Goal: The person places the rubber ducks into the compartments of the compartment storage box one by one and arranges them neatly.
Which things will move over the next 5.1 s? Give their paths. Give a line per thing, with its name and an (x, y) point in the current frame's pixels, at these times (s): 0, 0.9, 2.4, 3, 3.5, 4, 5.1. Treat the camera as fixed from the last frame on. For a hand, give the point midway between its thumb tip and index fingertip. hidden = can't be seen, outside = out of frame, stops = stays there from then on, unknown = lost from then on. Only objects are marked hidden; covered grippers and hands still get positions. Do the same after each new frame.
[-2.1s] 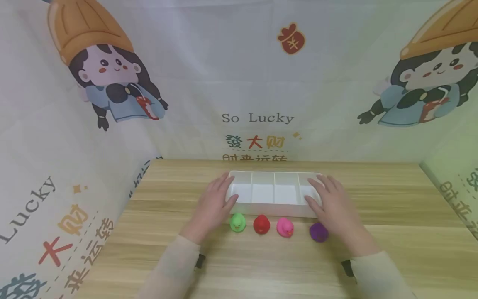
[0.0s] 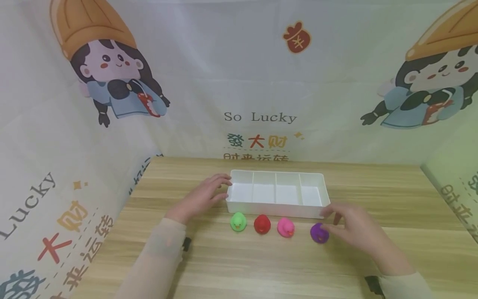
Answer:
purple rubber duck: (320, 233) (319, 233) (310, 226) (304, 222) (296, 219) (289, 214) (275, 202)
right hand: (308, 217) (308, 229) (298, 223) (293, 219) (285, 216) (279, 212) (266, 200)

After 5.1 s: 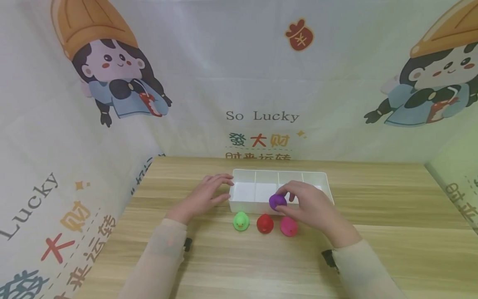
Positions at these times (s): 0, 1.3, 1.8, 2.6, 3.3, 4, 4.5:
purple rubber duck: (278, 202) (262, 193) (257, 190) (251, 188) (246, 188) stops
right hand: (269, 200) (254, 191) (248, 188) (242, 186) (237, 185) stops

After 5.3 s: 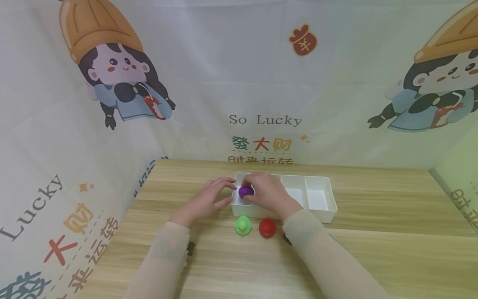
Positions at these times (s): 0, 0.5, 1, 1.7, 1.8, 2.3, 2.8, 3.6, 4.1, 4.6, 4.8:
right hand: (237, 189) (237, 191) (238, 192) (238, 192) (238, 192) (237, 192) (237, 189) (247, 183) (253, 183) (258, 186) (259, 188)

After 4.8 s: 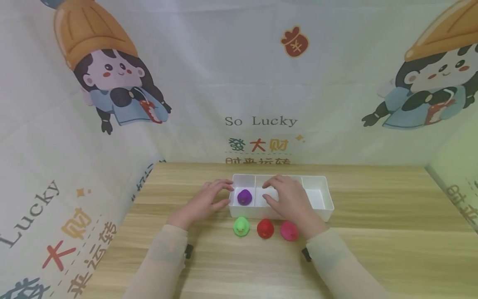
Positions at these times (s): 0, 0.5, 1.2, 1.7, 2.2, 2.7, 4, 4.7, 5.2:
right hand: (256, 189) (263, 192) (267, 197) (268, 201) (270, 204) (276, 210) (282, 228) (281, 227) (278, 228)

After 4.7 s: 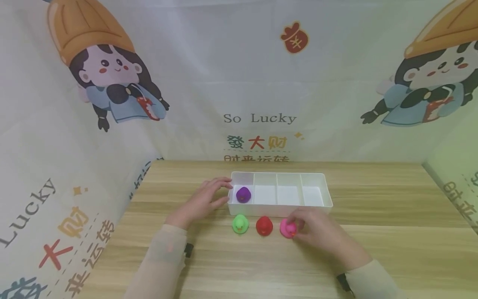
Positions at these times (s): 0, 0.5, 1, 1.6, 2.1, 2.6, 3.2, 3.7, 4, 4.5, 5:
pink rubber duck: (288, 228) (287, 227) (285, 224) (281, 220) (280, 214) (278, 208) (275, 200) (272, 195) (270, 193) (266, 192) (265, 192)
right hand: (280, 225) (277, 225) (275, 221) (272, 216) (270, 210) (270, 203) (266, 197) (263, 192) (261, 190) (257, 189) (255, 189)

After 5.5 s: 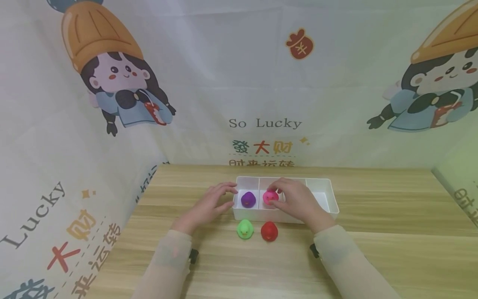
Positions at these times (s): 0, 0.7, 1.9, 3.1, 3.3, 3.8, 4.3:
right hand: (260, 194) (261, 196) (260, 198) (262, 192) (263, 192) (265, 195) (263, 204)

